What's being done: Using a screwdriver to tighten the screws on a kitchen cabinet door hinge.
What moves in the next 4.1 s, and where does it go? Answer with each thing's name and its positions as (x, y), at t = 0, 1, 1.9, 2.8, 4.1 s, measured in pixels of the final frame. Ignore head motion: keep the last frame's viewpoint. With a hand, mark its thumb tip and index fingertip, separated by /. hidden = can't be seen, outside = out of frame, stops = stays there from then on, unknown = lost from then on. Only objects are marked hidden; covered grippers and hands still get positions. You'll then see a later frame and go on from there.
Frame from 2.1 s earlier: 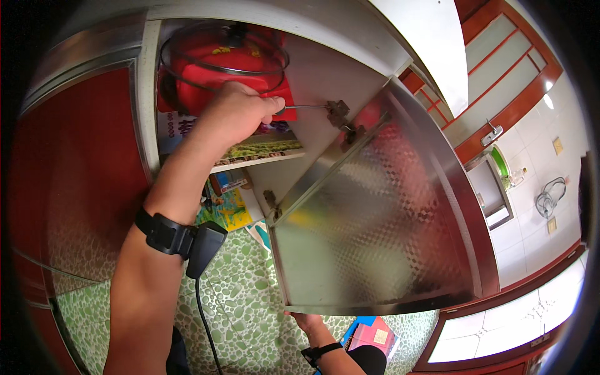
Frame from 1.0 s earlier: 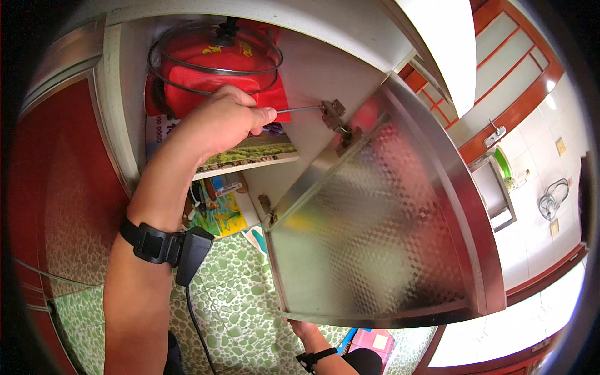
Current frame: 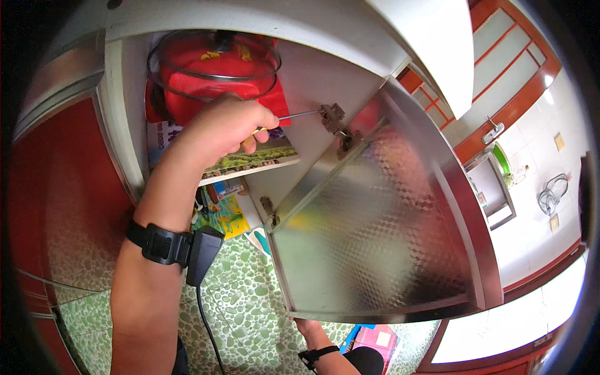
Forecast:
metal-framed cabinet door: (384, 220) (367, 221) (373, 220) (371, 216) (371, 215)
left hand: (276, 121)/(261, 137) (275, 111)/(251, 108) (282, 109)/(265, 121) (282, 107)/(260, 123) (279, 110)/(259, 127)

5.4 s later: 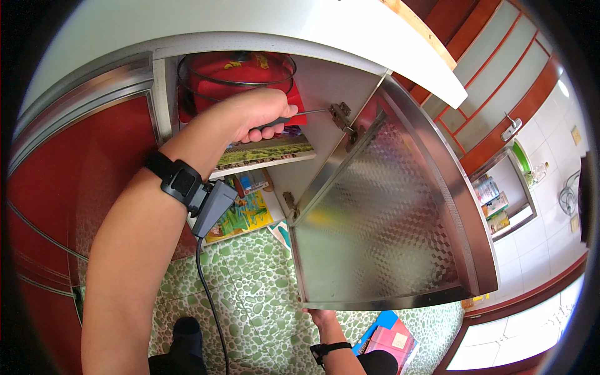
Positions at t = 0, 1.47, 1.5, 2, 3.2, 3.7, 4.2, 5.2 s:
black and yellow screwdriver: (286, 118) (270, 245) (267, 249) (266, 232) (284, 221) stops
metal-framed cabinet door: (390, 212) (418, 222) (418, 222) (411, 216) (418, 215) (409, 216) stops
left hand: (295, 111)/(282, 123) (279, 249)/(274, 259) (279, 252)/(274, 262) (272, 239)/(271, 243) (293, 229)/(295, 226) (293, 229)/(296, 228) (294, 228)/(296, 231) (293, 225)/(295, 235)
right hand: (317, 288)/(310, 286) (345, 304)/(337, 297) (342, 307)/(336, 301) (307, 300)/(316, 298) (324, 299)/(329, 299) (345, 298)/(352, 302) (346, 302)/(351, 303) (352, 301)/(359, 309)

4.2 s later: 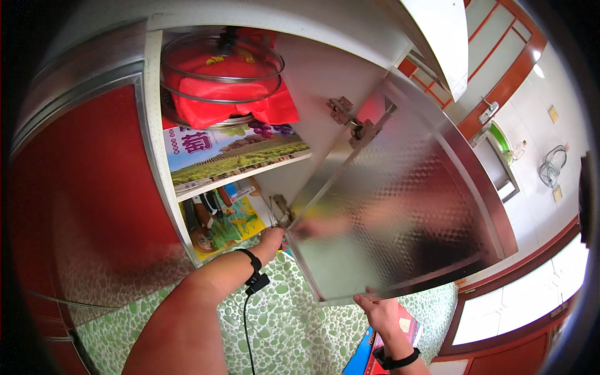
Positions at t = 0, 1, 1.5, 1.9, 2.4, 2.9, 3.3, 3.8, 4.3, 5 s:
black and yellow screwdriver: (273, 223) (274, 221) (275, 219) (275, 221) (274, 219) (276, 232) (272, 234) (273, 240) (296, 178) (288, 125)
left hand: (283, 230)/(285, 232) (282, 227)/(285, 237) (284, 230)/(286, 232) (284, 231)/(287, 235) (284, 228)/(285, 231) (279, 235)/(280, 235) (280, 242)/(278, 242) (277, 249)/(276, 252) (292, 181)/(271, 162) (286, 135)/(278, 127)

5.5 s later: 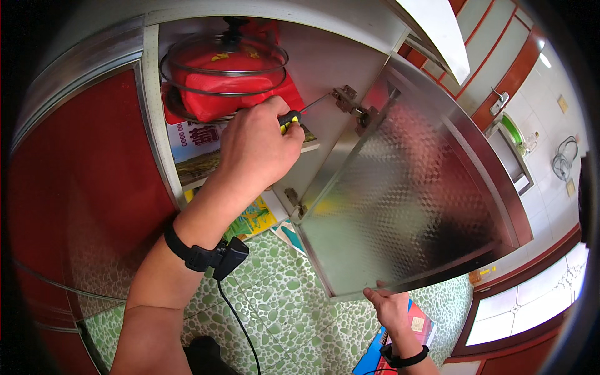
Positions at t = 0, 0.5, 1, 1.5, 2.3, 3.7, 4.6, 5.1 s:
black and yellow screwdriver: (294, 115) (295, 116) (296, 113) (292, 107) (298, 93) (281, 93) (275, 101) (278, 93)
metal-framed cabinet door: (414, 192) (414, 192) (414, 192) (414, 193) (414, 186) (401, 183) (398, 184) (404, 187)
left hand: (291, 124)/(285, 117) (287, 125)/(283, 114) (294, 123)/(287, 110) (293, 111)/(290, 99) (291, 89)/(281, 81) (276, 106)/(263, 105) (293, 101)/(274, 109) (272, 100)/(259, 93)

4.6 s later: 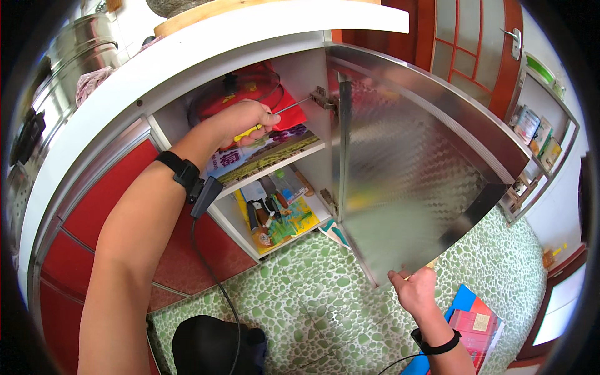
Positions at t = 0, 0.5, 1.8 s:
metal-framed cabinet door: (417, 161) (422, 163) (418, 175)
left hand: (279, 116)/(267, 127) (267, 120)/(259, 118) (265, 127)/(254, 125)
right hand: (394, 276)/(401, 282) (394, 277)/(403, 281) (391, 284)/(387, 282)

